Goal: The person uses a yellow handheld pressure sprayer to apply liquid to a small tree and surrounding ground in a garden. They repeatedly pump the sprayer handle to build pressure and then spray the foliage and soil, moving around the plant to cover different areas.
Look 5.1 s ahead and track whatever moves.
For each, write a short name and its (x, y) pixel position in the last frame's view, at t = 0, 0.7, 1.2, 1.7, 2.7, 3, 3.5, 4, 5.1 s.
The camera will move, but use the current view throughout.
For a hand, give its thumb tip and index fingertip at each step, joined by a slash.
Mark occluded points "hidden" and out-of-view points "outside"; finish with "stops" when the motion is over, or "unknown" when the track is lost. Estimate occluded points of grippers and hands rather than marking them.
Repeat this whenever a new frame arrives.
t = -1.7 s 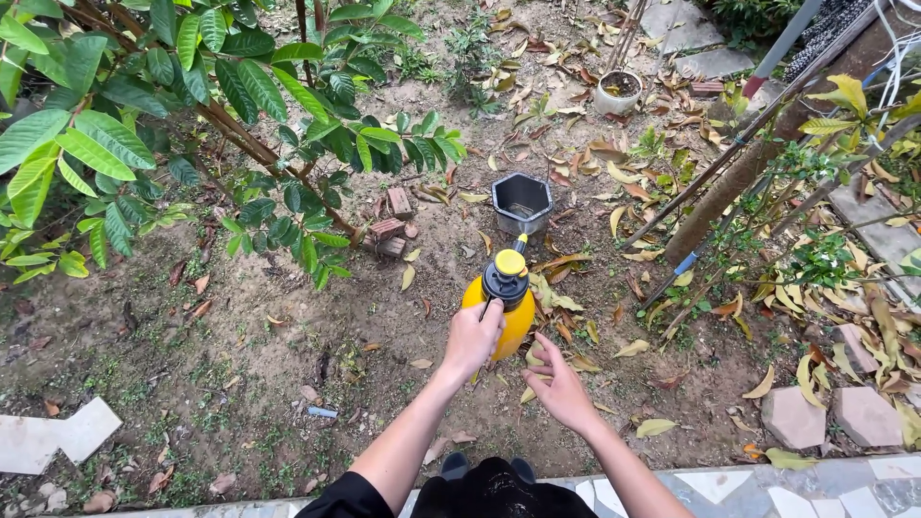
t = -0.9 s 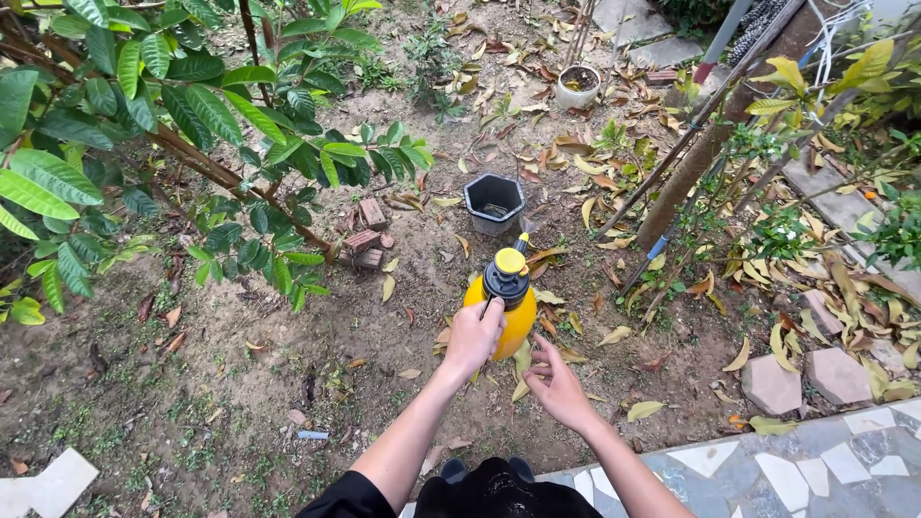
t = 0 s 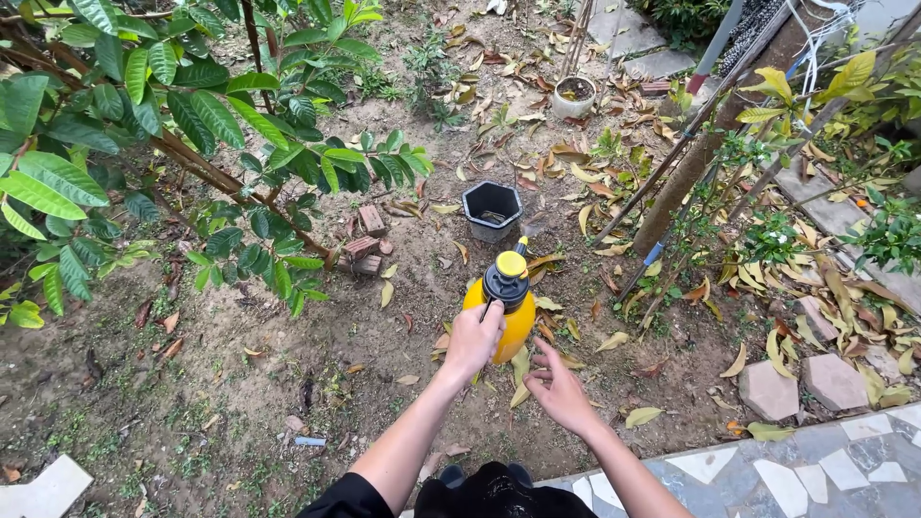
yellow pressure sprayer: (502, 301) (495, 303) (508, 304) (509, 309) (515, 323) (496, 333) (451, 344) (405, 354) (380, 365)
left hand: (499, 303)/(502, 330) (491, 304)/(496, 332) (505, 305)/(508, 335) (506, 310)/(509, 336) (513, 326)/(515, 350) (494, 335)/(497, 359) (450, 346)/(460, 370) (405, 354)/(419, 377) (380, 363)/(396, 384)
right hand: (524, 380)/(534, 337) (518, 380)/(527, 339) (523, 383)/(533, 342) (523, 383)/(535, 343) (520, 380)/(548, 342) (516, 384)/(539, 347) (489, 388)/(506, 348) (461, 388)/(469, 348) (454, 392)/(456, 351)

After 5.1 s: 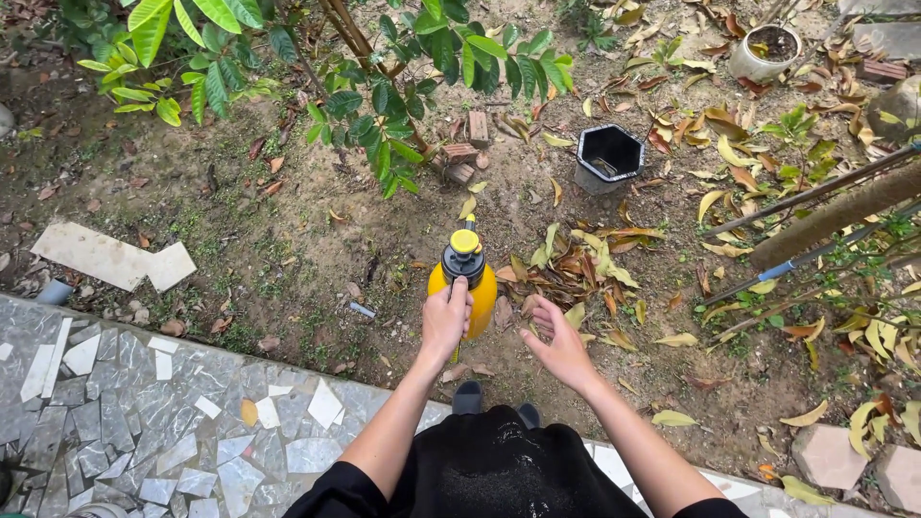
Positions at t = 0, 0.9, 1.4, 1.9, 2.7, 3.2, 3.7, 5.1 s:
yellow pressure sprayer: (462, 282) (534, 289) (554, 298) (557, 296) (545, 299) (546, 300) (558, 304) (603, 269)
left hand: (463, 280)/(471, 306) (532, 291)/(532, 316) (552, 300)/(547, 326) (555, 298)/(550, 324) (543, 301)/(539, 326) (544, 304)/(540, 327) (558, 306)/(551, 330) (612, 267)/(606, 291)
right hand: (521, 335)/(536, 297) (562, 346)/(584, 313) (572, 344)/(597, 313) (571, 346)/(595, 312) (563, 345)/(586, 314) (562, 347)/(584, 316) (569, 348)/(593, 317) (576, 306)/(626, 283)

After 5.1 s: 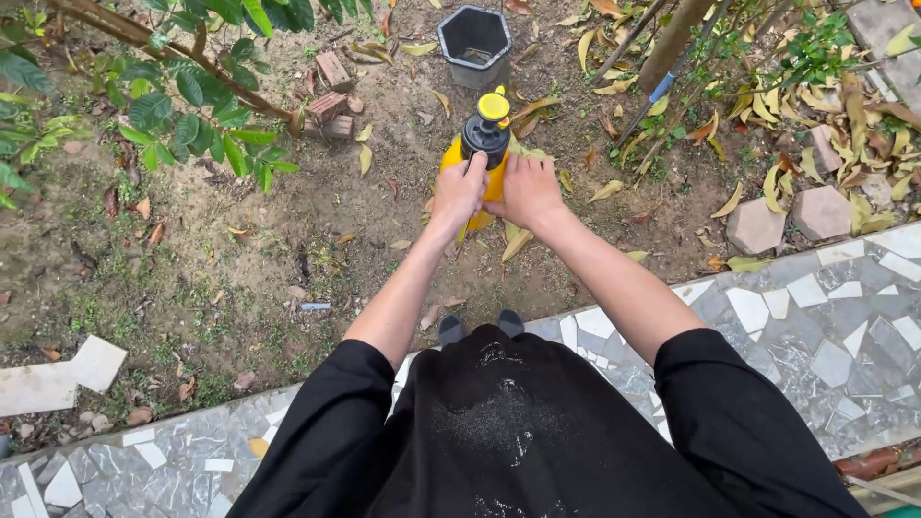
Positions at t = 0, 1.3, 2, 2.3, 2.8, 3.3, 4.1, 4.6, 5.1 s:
yellow pressure sprayer: (476, 163) (505, 279) (371, 331) (319, 372) (246, 435) (222, 404) (228, 321) (139, 354) (35, 405)
left hand: (484, 157)/(490, 183) (457, 304)/(455, 318) (356, 418)/(366, 427) (309, 489)/(322, 494) outside (217, 454)/(238, 453) (227, 372)/(240, 375) (101, 381)/(151, 388) (42, 391)/(93, 396)
right hand: (479, 209)/(515, 164) (493, 270)/(502, 291) (365, 318)/(378, 333) (311, 359)/(327, 373) (236, 417)/(255, 430) (218, 399)/(240, 408) (223, 318)/(239, 333) (140, 347)/(155, 365) outside/(53, 424)

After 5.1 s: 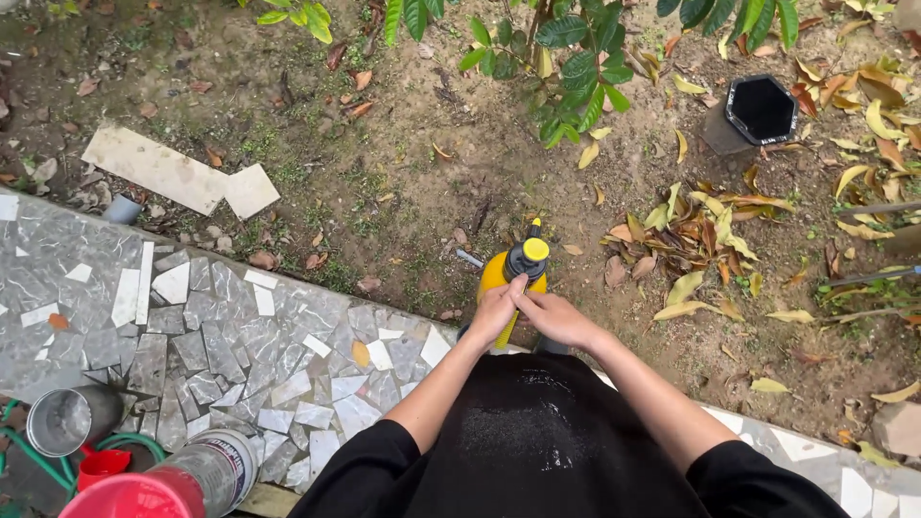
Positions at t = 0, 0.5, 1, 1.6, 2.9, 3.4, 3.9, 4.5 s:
yellow pressure sprayer: (514, 283) (483, 285) (539, 286) (568, 293) (426, 238) (448, 243) (510, 289) (501, 285)
left hand: (529, 275)/(532, 297) (491, 282)/(497, 303) (536, 278)/(542, 302) (562, 291)/(570, 316) (394, 239)/(410, 272) (448, 255)/(454, 285) (494, 283)/(504, 316) (503, 278)/(499, 310)
right hand: (506, 281)/(512, 308) (565, 300)/(557, 304) (626, 305)/(614, 307) (645, 317)/(632, 318) (516, 304)/(510, 304) (559, 310)/(552, 314) (566, 312)/(556, 315) (566, 314)/(557, 316)

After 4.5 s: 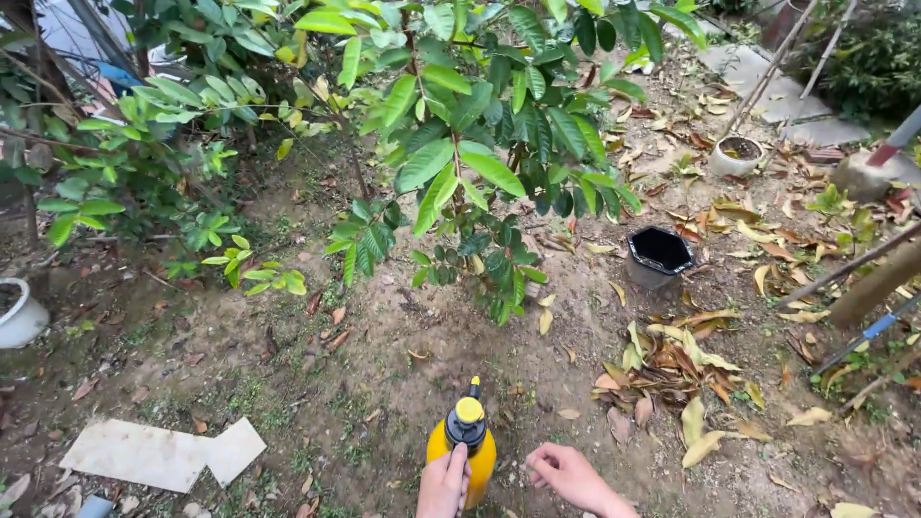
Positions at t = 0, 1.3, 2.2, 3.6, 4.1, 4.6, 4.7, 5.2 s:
yellow pressure sprayer: (462, 449) (427, 383) (515, 416) (462, 416) (505, 416) (544, 403) (553, 399) (547, 393)
left hand: (462, 442)/(466, 474) (431, 399)/(445, 420) (509, 428)/(507, 455) (462, 415)/(468, 450) (504, 417)/(497, 450) (547, 390)/(542, 426) (556, 386)/(550, 421) (548, 377)/(549, 410)
right hand: (530, 462)/(525, 468) (521, 458)/(516, 450) (530, 462)/(531, 476) (506, 467)/(506, 480) (509, 482)/(515, 500) (509, 487)/(512, 501) (514, 487)/(511, 495) (518, 483)/(513, 488)

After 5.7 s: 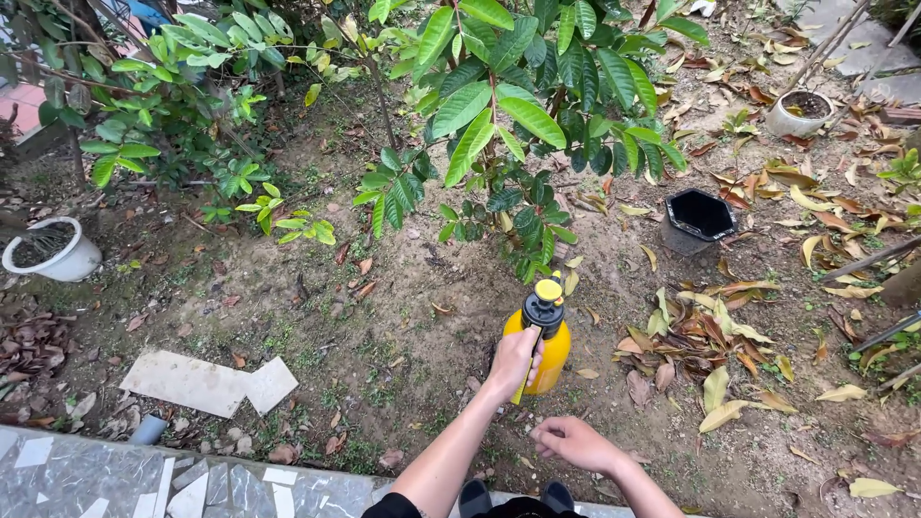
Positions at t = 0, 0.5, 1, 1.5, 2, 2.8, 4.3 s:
yellow pressure sprayer: (537, 338) (508, 332) (469, 324) (439, 328) (413, 339) (434, 341) (430, 295)
left hand: (536, 327)/(540, 353) (503, 321)/(511, 343) (462, 308)/(475, 328) (429, 310)/(445, 334) (411, 329)/(421, 345) (426, 320)/(442, 348) (451, 339)/(454, 357)
right hand: (534, 435)/(528, 442) (535, 435)/(529, 440) (535, 434)/(529, 440) (532, 431)/(527, 437) (546, 419)/(547, 427) (534, 414)/(528, 421) (538, 398)/(522, 420)

